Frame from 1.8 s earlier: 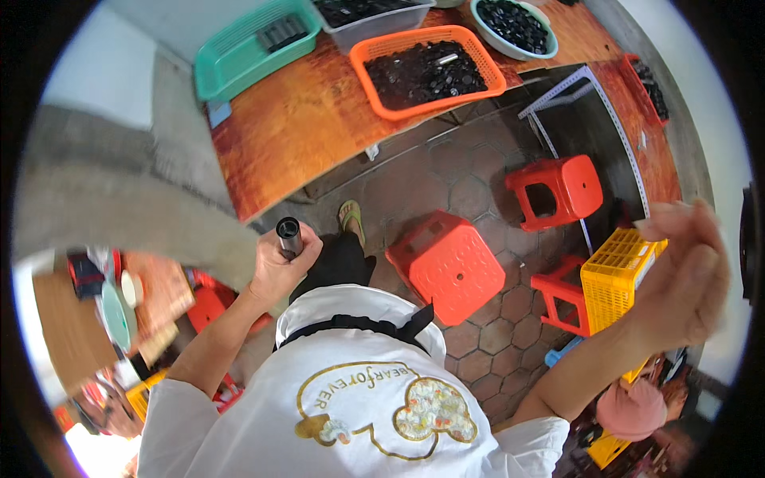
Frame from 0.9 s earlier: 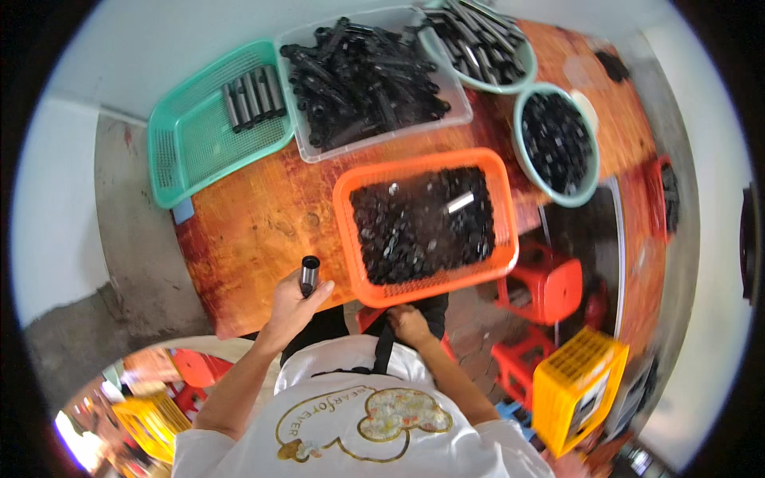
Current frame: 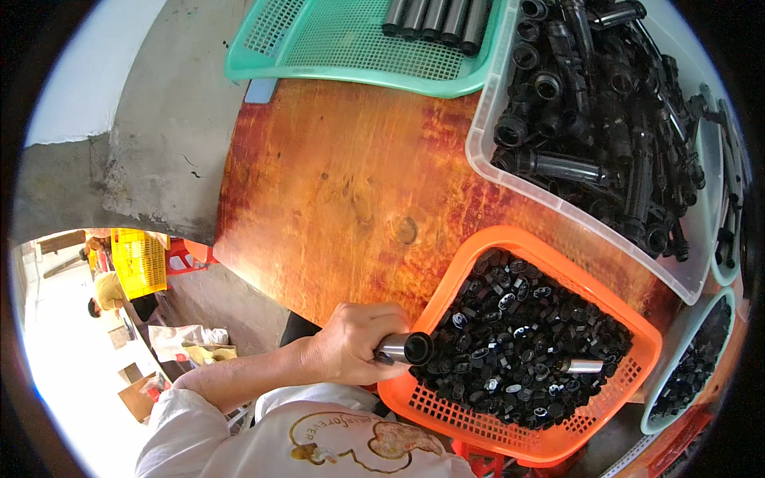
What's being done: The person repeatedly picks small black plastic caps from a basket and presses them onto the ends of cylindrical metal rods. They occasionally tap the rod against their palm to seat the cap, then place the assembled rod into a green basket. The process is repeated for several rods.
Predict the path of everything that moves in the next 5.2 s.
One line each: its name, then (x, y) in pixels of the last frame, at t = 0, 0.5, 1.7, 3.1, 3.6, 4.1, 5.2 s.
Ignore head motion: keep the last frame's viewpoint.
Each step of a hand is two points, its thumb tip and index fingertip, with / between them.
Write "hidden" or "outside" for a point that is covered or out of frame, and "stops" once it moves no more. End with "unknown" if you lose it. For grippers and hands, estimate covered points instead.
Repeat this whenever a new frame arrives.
long dark gray metal tube: (398, 349) (412, 336) (320, 344) (373, 362) (388, 379) (383, 376) (382, 408)
pale blue round bowl of black caps: (690, 361) (690, 361) (690, 361) (690, 361) (689, 366) (672, 381) (660, 402)
left hand: (410, 359)/(395, 345) (417, 352)/(400, 334) (301, 319)/(346, 329) (357, 358)/(397, 337) (385, 399)/(409, 347) (374, 388)/(402, 341) (370, 436)/(407, 378)
right hand: (463, 418)/(473, 405) (482, 430)/(495, 412) (476, 452)/(483, 448) (710, 375)/(708, 368) (648, 384)/(663, 377) (621, 398)/(636, 393) (687, 364)/(702, 348)

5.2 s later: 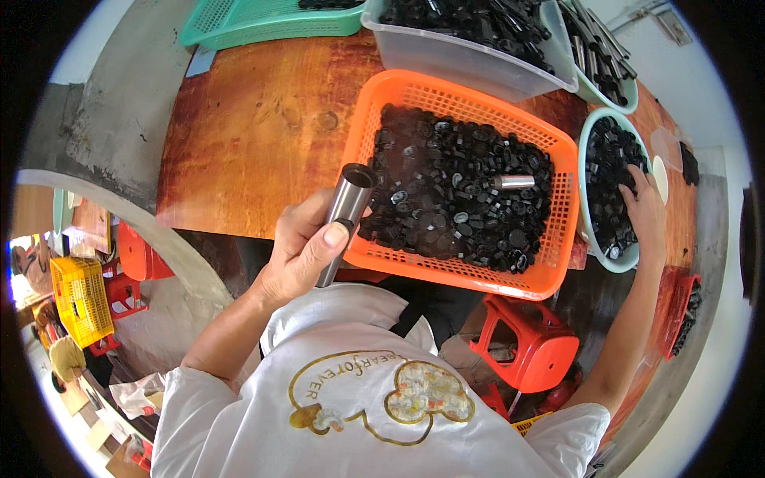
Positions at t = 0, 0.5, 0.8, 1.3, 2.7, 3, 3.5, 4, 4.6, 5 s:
long dark gray metal tube: (343, 225) (311, 234) (316, 247) (343, 208) (364, 215) (350, 187) (353, 179) (352, 179) (367, 225) (367, 263)
black plastic end cap: hidden hidden hidden hidden (457, 202) (450, 181) (441, 198) (438, 209) (468, 180) (442, 238)
left hand: (338, 230)/(358, 208) (301, 237)/(329, 216) (307, 245)/(333, 226) (372, 213)/(371, 200) (362, 193)/(396, 188) (341, 137)/(388, 155) (340, 133)/(385, 144) (344, 136)/(380, 146) (368, 204)/(402, 198) (362, 271)/(402, 245)
right hand: (627, 186)/(633, 169) (624, 181)/(633, 165) (617, 163)/(626, 156) (398, 231)/(401, 188) (455, 220)/(459, 177) (458, 192)/(452, 156) (452, 210)/(444, 175) (448, 215)/(443, 182) (483, 195)/(471, 152) (456, 256)/(446, 211)

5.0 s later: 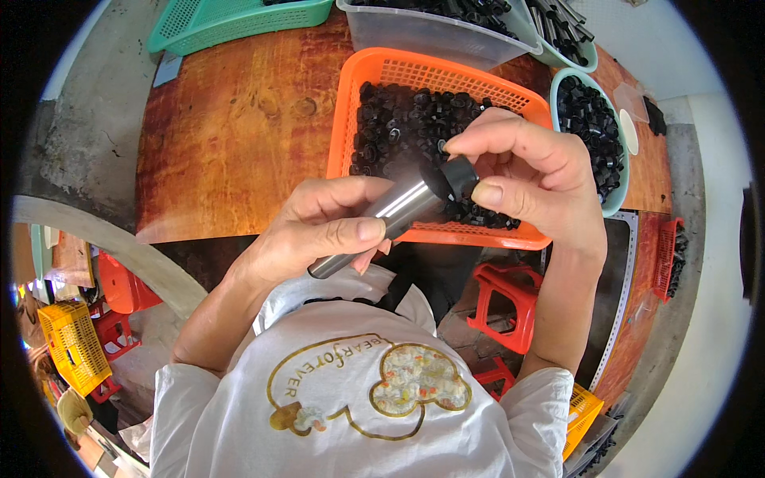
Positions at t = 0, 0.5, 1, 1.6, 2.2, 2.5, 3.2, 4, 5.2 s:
long dark gray metal tube: (381, 222) (383, 229) (388, 222) (395, 222) (399, 224) (400, 224) (398, 209) (396, 207) (401, 214)
black plastic end cap: (459, 177) (453, 191) (456, 189) (458, 196) (462, 205) (465, 205) (467, 186) (462, 184) (456, 203)
left hand: (382, 226)/(410, 203) (390, 230)/(417, 211) (395, 226)/(421, 205) (404, 229)/(429, 207) (413, 251)/(433, 212) (413, 247)/(436, 210) (409, 235)/(436, 188) (418, 236)/(435, 188) (427, 230)/(433, 190)
right hand: (474, 193)/(459, 150) (468, 204)/(456, 166) (470, 203)/(461, 164) (466, 221)/(459, 174) (468, 237)/(462, 181) (470, 244)/(455, 176) (519, 156)/(467, 103) (464, 208)/(453, 160) (458, 174)/(398, 160)

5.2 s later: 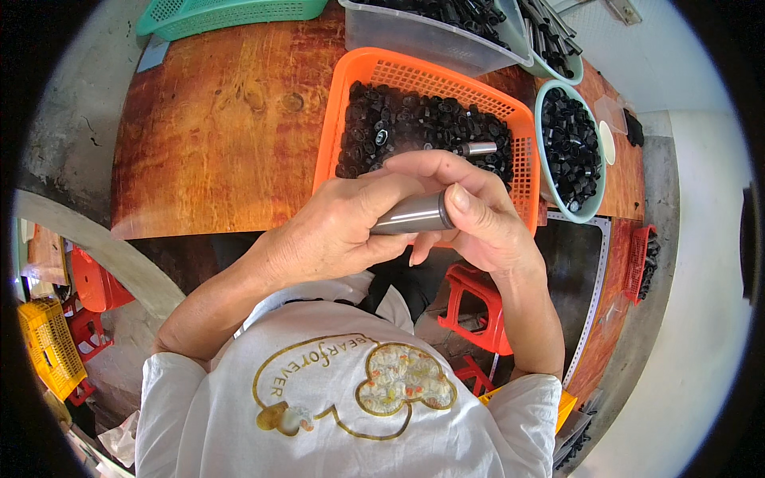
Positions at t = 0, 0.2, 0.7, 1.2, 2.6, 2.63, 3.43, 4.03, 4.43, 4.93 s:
long dark gray metal tube: (394, 217) (398, 218) (360, 137) (365, 140) (387, 201) (387, 200) (368, 195) (376, 221) (350, 178) (316, 191)
black plastic end cap: (449, 209) (433, 163) (378, 45) (396, 48) (465, 193) (461, 188) (426, 177) (411, 165) (402, 158) (360, 173)
left hand: (417, 234)/(426, 195) (417, 239)/(431, 192) (378, 106)/(397, 103) (356, 118)/(397, 99) (296, 117)/(355, 145) (298, 123)/(357, 151) (332, 224)/(360, 181) (340, 252)/(357, 198) (322, 210)/(340, 165) (280, 220)/(314, 182)
right hand: (460, 183)/(392, 164) (457, 191)/(390, 160) (518, 135)/(466, 117) (623, 468)/outside (407, 181)/(401, 126) (401, 181)/(396, 127) (479, 179)/(440, 115) (462, 197)/(387, 157) (490, 130)/(453, 122) (480, 157)/(476, 141)

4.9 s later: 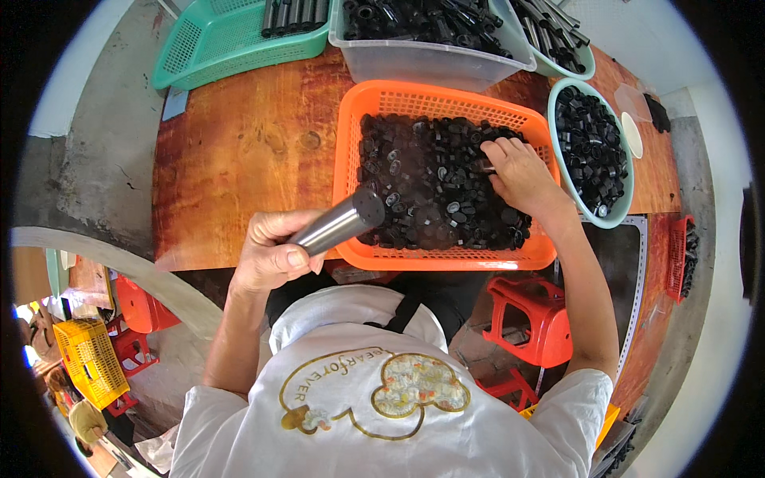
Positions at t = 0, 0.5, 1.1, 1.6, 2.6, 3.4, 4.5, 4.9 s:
long dark gray metal tube: (330, 228) (321, 242) (342, 241) (338, 239) (401, 255) (377, 251) (384, 207) (372, 223)
black plastic end cap: (369, 208) (355, 228) (382, 228) (377, 223) hidden (423, 235) (426, 132) (396, 183)
short shiny silver cylinder: (493, 167) (497, 166) (492, 175) (471, 172) hidden hidden hidden (472, 173)
left hand: (297, 258)/(331, 219) (279, 269)/(329, 233) (296, 267)/(346, 232) (294, 265)/(344, 229) (386, 286)/(396, 234) (329, 277)/(369, 240) (355, 227)/(396, 199) (332, 203)/(391, 218)
right hand: (499, 172)/(492, 156) (502, 173)/(504, 162) (505, 184)/(507, 157) (476, 185)/(476, 161) (476, 61)/(397, 14) (597, 116)/(476, 39) (439, 153)/(430, 106) (387, 243)/(420, 115)

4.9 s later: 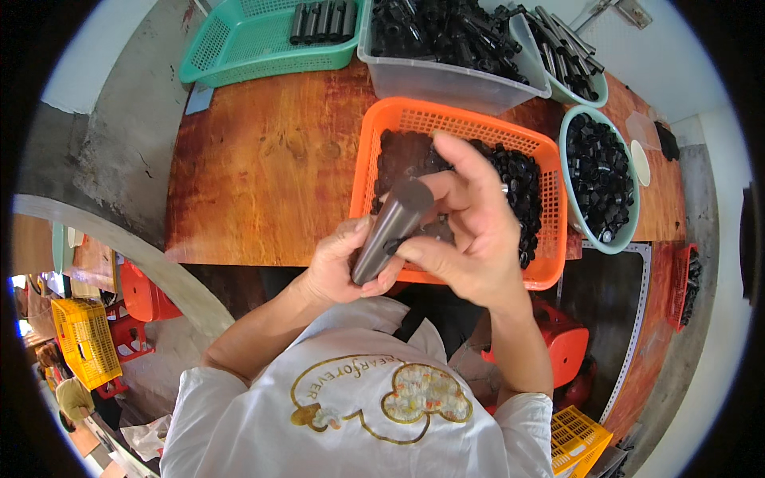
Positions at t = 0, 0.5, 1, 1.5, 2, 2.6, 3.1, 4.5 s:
long dark gray metal tube: (388, 233) (379, 242) (397, 247) (401, 253) (397, 265) (401, 239) (386, 224) (282, 57)
black plastic end cap: (414, 197) (402, 221) (439, 217) (442, 235) (447, 229) (453, 222) (430, 148) outside
left hand: (351, 212)/(405, 230) (363, 214)/(401, 238) (378, 277)/(413, 262) (376, 288)/(410, 269) (411, 291)/(422, 247) (400, 269)/(406, 221) (346, 182)/(414, 226) (288, 47)/(291, 56)
right hand: (403, 252)/(442, 136) (383, 269)/(431, 156) (404, 268)/(466, 158) (680, 361)/(578, 23) (393, 406)/(353, 110) (578, 113)/(458, 58) (431, 161)/(435, 118) (462, 173)/(467, 140)

